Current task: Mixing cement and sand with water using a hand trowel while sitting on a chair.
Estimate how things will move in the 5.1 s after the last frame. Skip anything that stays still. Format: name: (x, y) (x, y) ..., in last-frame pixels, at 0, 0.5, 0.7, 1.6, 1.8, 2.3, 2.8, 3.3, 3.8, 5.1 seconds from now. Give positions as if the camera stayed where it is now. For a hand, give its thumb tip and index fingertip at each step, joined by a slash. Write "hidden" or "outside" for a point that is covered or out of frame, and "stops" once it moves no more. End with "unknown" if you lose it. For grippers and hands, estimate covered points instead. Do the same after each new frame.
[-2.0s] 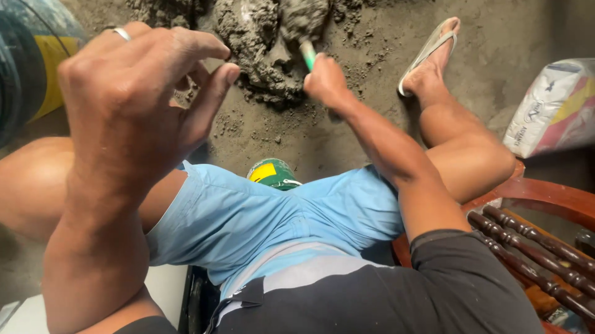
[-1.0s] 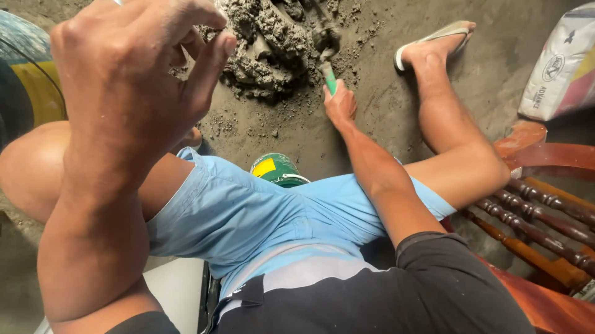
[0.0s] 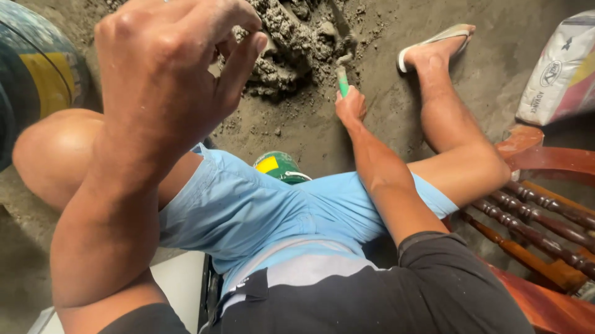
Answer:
hand trowel with green handle: (341, 65) (337, 65) (338, 68) (310, 68) (292, 52) outside outside (283, 28) outside (289, 31)
left hand: (259, 29)/(240, 43) (256, 37)/(236, 46) (255, 40)/(239, 44) (226, 61)/(202, 67) (211, 52)/(193, 51) (187, 8)/(165, 10) outside (154, 20)/(136, 25) (105, 51)/(87, 55) (68, 83)/(40, 88)
right hand: (339, 97)/(345, 100) (336, 93)/(341, 98) (334, 95)/(339, 99) (307, 100)/(313, 102) (307, 88)/(310, 91) (367, 10)/(371, 12) outside (317, 35)/(327, 46) outside (308, 46)/(338, 45)

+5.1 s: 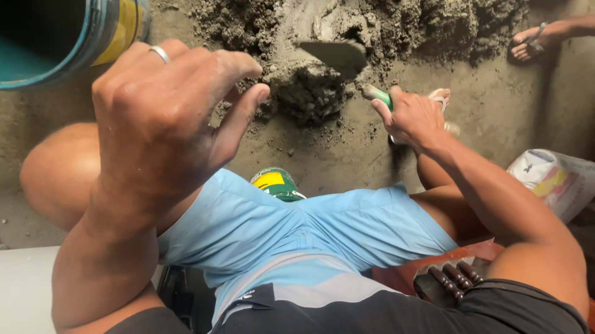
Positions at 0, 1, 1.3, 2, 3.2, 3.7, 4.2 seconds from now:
hand trowel with green handle: (360, 82) (372, 121) (300, 137) (312, 111) (361, 94) (368, 110) (348, 137)
left hand: (271, 76)/(256, 73) (314, 80)/(296, 68) (319, 89)/(295, 85) (296, 98)/(278, 98) (328, 91)/(314, 86) (338, 91)/(331, 92) (366, 62)/(314, 82)
right hand: (372, 100)/(393, 108) (368, 137)/(378, 158) (299, 152)/(307, 155) (305, 116)/(317, 130) (370, 97)/(361, 116) (385, 114)/(396, 135) (359, 140)/(374, 165)

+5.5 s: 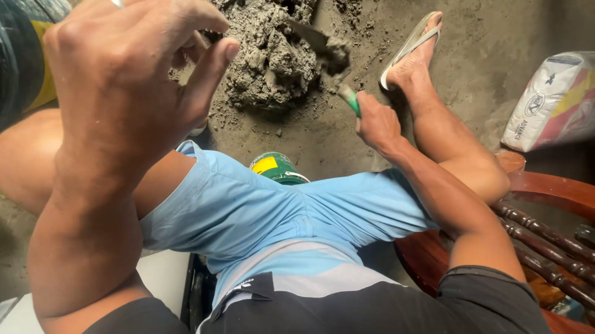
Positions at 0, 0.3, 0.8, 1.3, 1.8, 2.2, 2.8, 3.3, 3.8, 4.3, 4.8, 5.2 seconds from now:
hand trowel with green handle: (338, 83) (312, 83) (347, 58) outside (295, 7) (294, 89) (306, 83) (337, 60) (294, 50) (349, 57) (330, 35) (339, 9)
left hand: (238, 31)/(220, 37) (262, 27)/(249, 24) (247, 24)/(230, 25) outside (199, 3)/outside (210, 44)/(189, 53) (249, 43)/(224, 40) (212, 45)/(192, 39) unknown
right hand: (365, 116)/(363, 107) (334, 107)/(331, 101) (379, 89)/(376, 82) outside (320, 4)/(331, 11) (317, 116)/(311, 103) (321, 88)/(326, 96) (345, 71)/(373, 86) (302, 58)/(321, 78) (392, 80)/(410, 71) (378, 48)/(379, 43) (386, 31)/(388, 33)

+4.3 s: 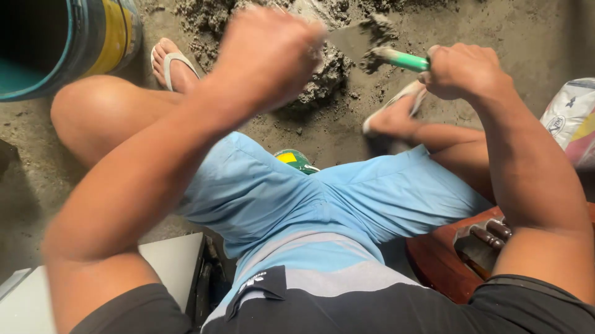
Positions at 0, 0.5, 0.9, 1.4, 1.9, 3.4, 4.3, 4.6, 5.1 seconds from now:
hand trowel with green handle: (379, 53) (364, 32) (374, 8) (378, 7) (366, 46) (327, 104) (308, 64) (296, 80) (303, 73)
small green can with yellow label: (294, 162) (298, 174) (287, 175) (280, 176) (280, 182) stops
left hand: (303, 49)/(296, 59) (354, 118)/(353, 122) (325, 180)/(325, 183) (307, 174)/(302, 174) (304, 185)/(300, 183) (314, 135)/(303, 144) (297, 115)/(296, 116) (295, 145)/(292, 144) (309, 127)/(301, 123)
right hand: (419, 75)/(436, 70) (408, 45)/(408, 42) (416, 29)/(417, 33) (415, 33)/(418, 36) (398, 86)/(400, 76) (309, 102)/(308, 114) (291, 78)/(292, 86) (284, 96)/(295, 99) (299, 73)/(291, 86)

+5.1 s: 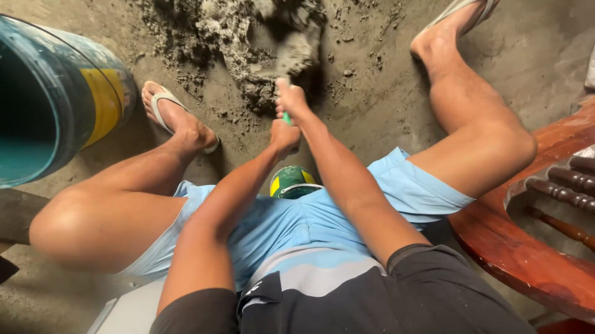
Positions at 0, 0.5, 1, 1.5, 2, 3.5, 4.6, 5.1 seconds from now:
hand trowel with green handle: (284, 78) (284, 57) (346, 103) (307, 71) (307, 64) (314, 17) outside hidden
left hand: (307, 128)/(299, 126) (306, 120)/(301, 118) (336, 151)/(326, 138) (309, 122)/(302, 113) (310, 123)/(303, 113) (364, 82)/(357, 84) (288, 129)/(246, 102) outside
right hand: (278, 80)/(276, 94) (281, 63)/(285, 79) (329, 106)/(331, 118) (295, 84)/(298, 93) (296, 83)/(302, 86) (318, 42)/(323, 44) outside unknown

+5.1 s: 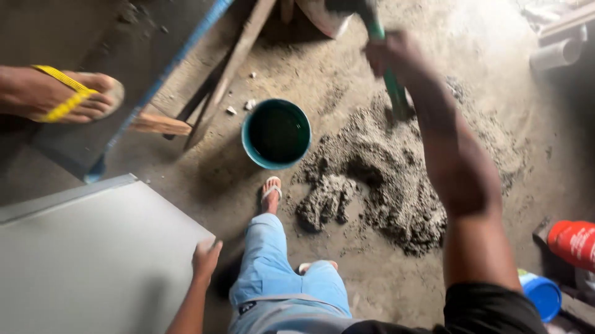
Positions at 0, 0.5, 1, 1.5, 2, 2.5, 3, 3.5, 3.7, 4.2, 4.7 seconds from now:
hand trowel with green handle: (371, 20) (360, 8) outside (356, 228) (316, 253) (331, 211) (365, 227) (392, 104) outside (378, 48) (393, 105)
left hand: (221, 241)/(211, 239) (215, 290)/(211, 288) (224, 235)/(222, 230) (309, 224)/(311, 218) (314, 242)/(314, 239) (316, 243)/(316, 241) (312, 231)/(312, 228) (222, 227)/(221, 227) (196, 248)/(198, 249) (196, 278)/(197, 277) (216, 217)/(215, 211)
right hand: (366, 62)/(365, 71) outside (338, 40)/(341, 41) (344, 240)/(344, 250) (309, 261)/(309, 267) (321, 222)/(323, 227) (352, 242)/(354, 250) (380, 136)/(385, 150) (347, 10)/(344, 15) outside (374, 120)/(381, 122)

